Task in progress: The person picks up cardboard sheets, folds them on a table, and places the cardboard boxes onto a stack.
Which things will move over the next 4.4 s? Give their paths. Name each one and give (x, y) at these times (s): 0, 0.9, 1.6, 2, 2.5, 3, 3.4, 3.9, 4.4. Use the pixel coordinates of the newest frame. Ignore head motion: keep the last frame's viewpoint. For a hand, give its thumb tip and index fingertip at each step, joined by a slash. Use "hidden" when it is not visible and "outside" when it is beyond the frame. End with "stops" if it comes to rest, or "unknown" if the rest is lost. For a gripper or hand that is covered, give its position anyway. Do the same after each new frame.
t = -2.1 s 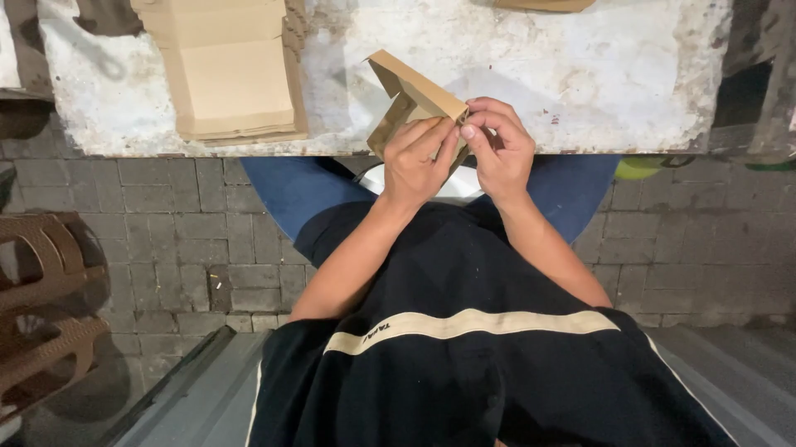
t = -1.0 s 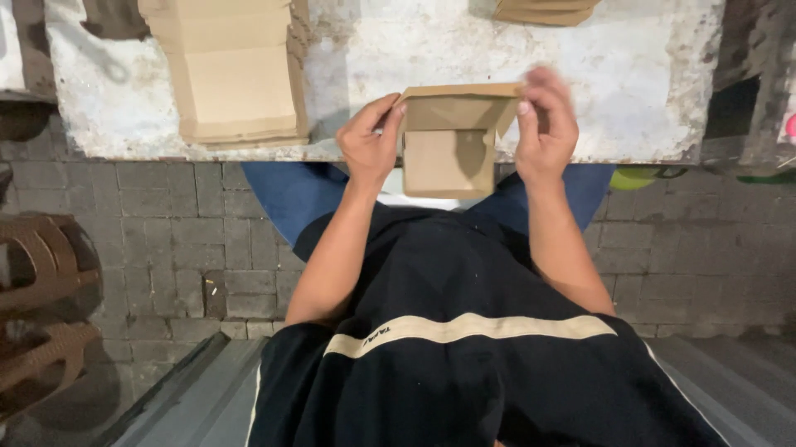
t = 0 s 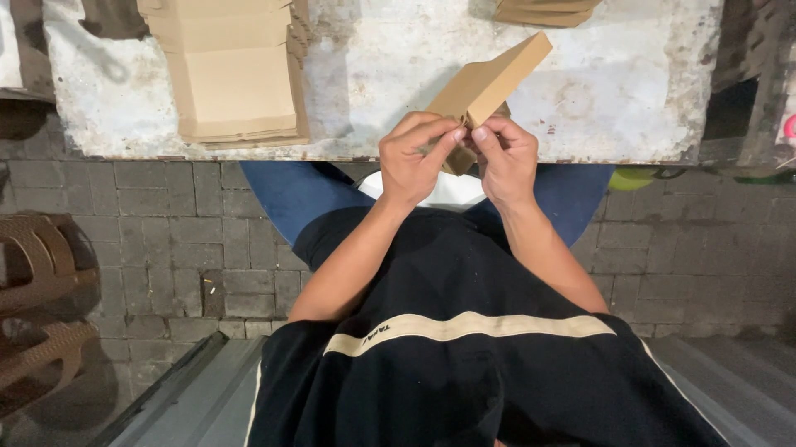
brown cardboard clamshell box: (483, 93) (491, 102) (427, 124) (426, 100) (439, 108) (441, 107) outside outside outside
brown cardboard box blank: (229, 66) (229, 66) (229, 66) (229, 66) (229, 66) (229, 66) (229, 66) (229, 66) (217, 24)
left hand: (460, 130)/(459, 123) (463, 134)/(469, 134) (394, 112)/(394, 119) (375, 126)/(344, 94) (423, 161)/(418, 119) (459, 171)/(465, 159) (400, 136)/(399, 120) (330, 106)/(287, 74) (289, 100)/(284, 101)
right hand: (478, 128)/(474, 127) (468, 132)/(473, 117) (463, 139)/(487, 99) (458, 145)/(490, 110) (442, 160)/(441, 130) (463, 133)/(479, 114) outside (526, 58)/(530, 58) (506, 146)/(502, 138)

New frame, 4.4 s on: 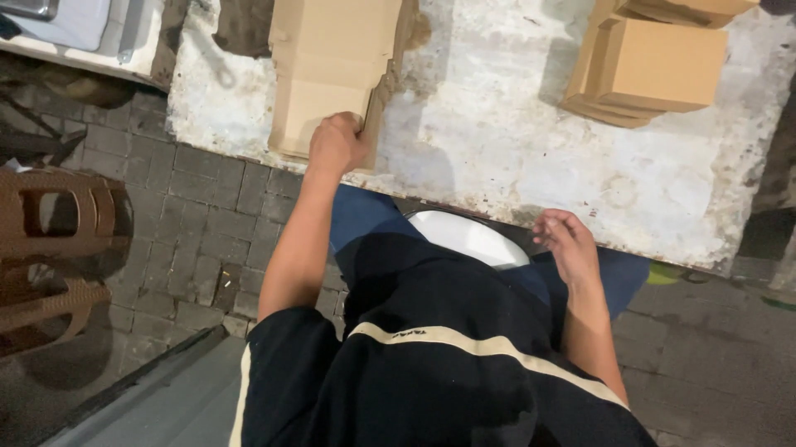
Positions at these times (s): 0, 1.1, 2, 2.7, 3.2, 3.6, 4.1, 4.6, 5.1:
brown cardboard box blank: (330, 68) (419, 135) (445, 141) (439, 135) (390, 134) (70, 284) (159, 225) (555, 155) (547, 164)
brown cardboard sheet with dark spot: hidden hidden hidden hidden (457, 138) (347, 108) (324, 94) (366, 94) (366, 94)
left hand: (361, 136)/(356, 135) (392, 198)/(388, 194) (489, 187)/(498, 179) (483, 182)/(490, 173) (388, 164)/(387, 161) outside/(17, 424) (125, 285)/(131, 276) (517, 188)/(522, 198) (523, 270)/(521, 245)
right hand: (550, 220)/(546, 212) (541, 149)/(494, 150) (521, 166)/(507, 146) (504, 171)/(497, 152) (465, 145)/(469, 120) (428, 29)/(428, 11) (398, 62)/(389, 50) (590, 198)/(571, 194) (558, 216)/(565, 198)

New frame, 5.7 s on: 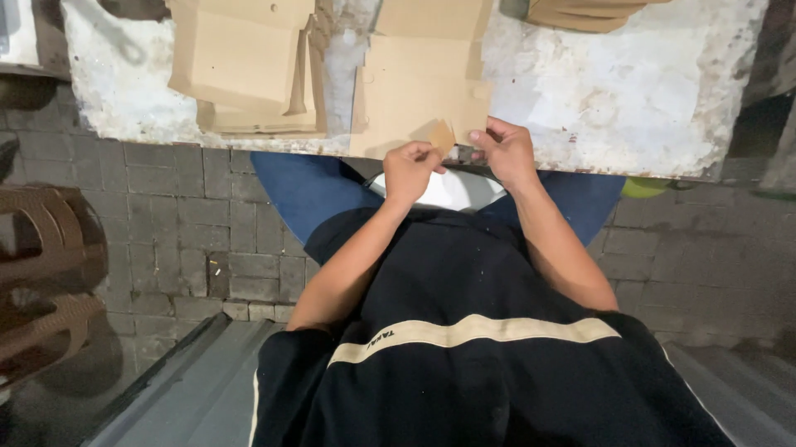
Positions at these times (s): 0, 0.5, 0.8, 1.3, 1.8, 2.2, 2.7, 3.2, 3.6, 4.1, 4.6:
brown cardboard box blank: (423, 68) (412, 74) (408, 76) (406, 82) (416, 86) (431, 81) (453, 75) (442, 77) (446, 78) (430, 91) (420, 83)
left hand: (439, 155)/(440, 157) (453, 143)/(456, 141) (453, 145)/(455, 139) (449, 136)/(459, 125) (406, 152)/(402, 163) (400, 149)/(402, 147) (433, 147)/(424, 134) (435, 150)/(425, 139) (437, 151)/(438, 144) (392, 156)/(390, 151) (472, 80)/(461, 94)
right hand: (469, 133)/(472, 119) (462, 138)/(470, 116) (461, 136)/(469, 119) (460, 141)/(470, 131) (495, 109)/(495, 90) (439, 161)/(443, 163) (448, 150)/(444, 143) (445, 148)/(446, 139) (446, 150)/(439, 143) (504, 118)/(520, 112) (475, 129)/(469, 100)

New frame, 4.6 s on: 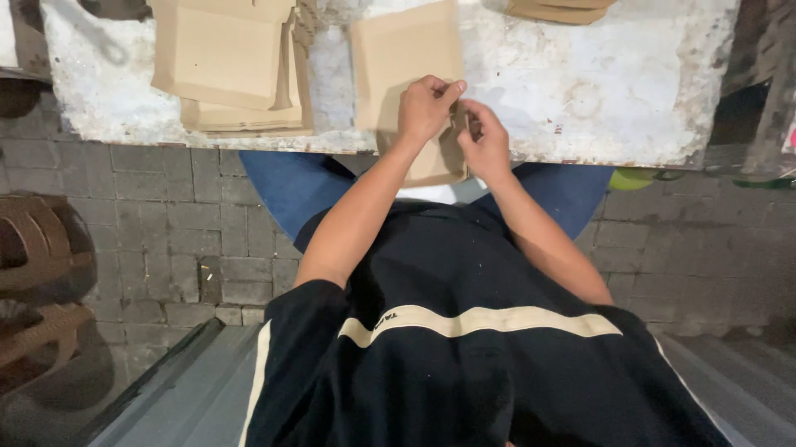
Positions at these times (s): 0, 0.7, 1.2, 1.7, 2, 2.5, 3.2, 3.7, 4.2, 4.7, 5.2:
brown cardboard box blank: (410, 87) (411, 102) (414, 116) (406, 110) (404, 110) (405, 113) (407, 110) (412, 104) (444, 108) (468, 74) (497, 120)
left hand: (462, 83)/(452, 97) (456, 127)/(457, 120) (456, 130)/(457, 128) (452, 132)/(452, 128) (451, 129)/(450, 126) (453, 132)/(454, 130) (450, 125)/(450, 121) (443, 128)/(439, 126) (425, 130)/(415, 126) (418, 116)/(392, 84) (436, 144)/(451, 131)
right hand: (467, 131)/(460, 103) (466, 122)/(465, 127) (465, 121)/(466, 125) (460, 122)/(462, 126) (461, 121)/(460, 122) (460, 123)/(464, 130) (462, 124)/(465, 129) (457, 126)/(462, 119) (485, 117)/(483, 114) (519, 98)/(524, 105) (483, 109)/(490, 101)

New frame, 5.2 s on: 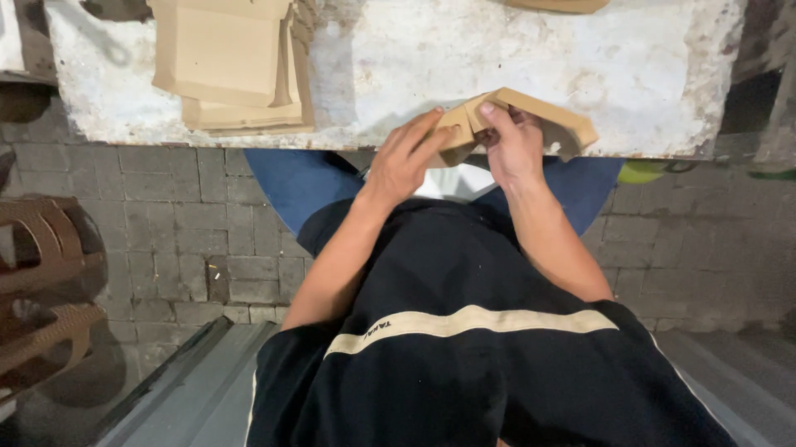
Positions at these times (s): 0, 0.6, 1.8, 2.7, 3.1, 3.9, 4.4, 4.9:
brown cardboard box blank: (498, 118) (505, 131) (499, 144) (501, 146) (503, 137) (442, 112) (441, 92) (449, 99)
left hand: (435, 144)/(450, 130) (453, 131)/(447, 118) (440, 117)/(438, 123) (448, 123)/(444, 128) (453, 131)/(453, 130) (393, 109)/(394, 99) (390, 102)/(386, 76) (412, 93)/(396, 64)
right hand: (483, 107)/(490, 98) (456, 121)/(460, 113) (527, 184)/(519, 176) (461, 136)/(452, 133) (460, 138)/(451, 137) (476, 147)/(472, 132) (491, 87)/(478, 79) (503, 94)/(518, 71)

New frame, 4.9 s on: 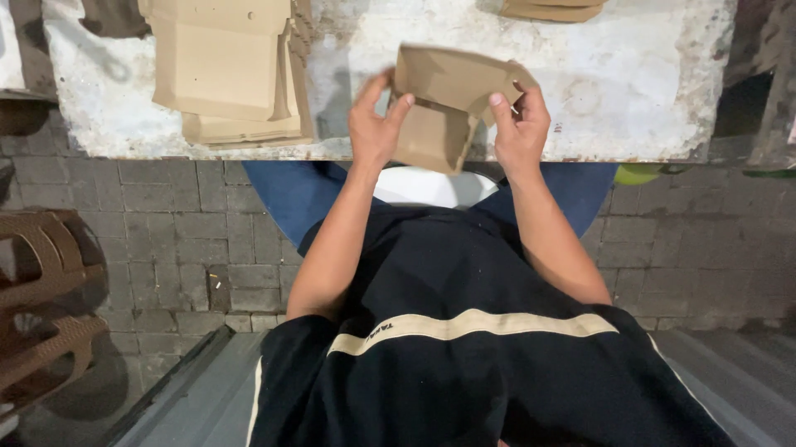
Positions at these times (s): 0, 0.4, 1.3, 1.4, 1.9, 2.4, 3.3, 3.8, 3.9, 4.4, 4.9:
brown cardboard box blank: (445, 102) (421, 93) (418, 98) (415, 96) (417, 100) (407, 98) (405, 98) (430, 109) (432, 110) (481, 124) (498, 121)
left hand: (409, 96)/(393, 68) (477, 114)/(461, 111) (443, 122)/(437, 117) (441, 121)/(439, 120) (433, 125)/(435, 120) (440, 122)/(438, 125) (451, 130)/(450, 131) (386, 96)/(366, 84) (387, 88)/(362, 57) (435, 120)/(437, 109) (460, 125)/(463, 129)
right hand: (498, 96)/(512, 73) (472, 113)/(477, 108) (463, 116)/(468, 113) (462, 116)/(468, 114) (455, 115)/(452, 117) (449, 131)/(457, 113) (441, 144)/(451, 114) (480, 114)/(481, 113) (487, 107)/(488, 107) (480, 124)/(487, 124) (482, 127)/(480, 132)

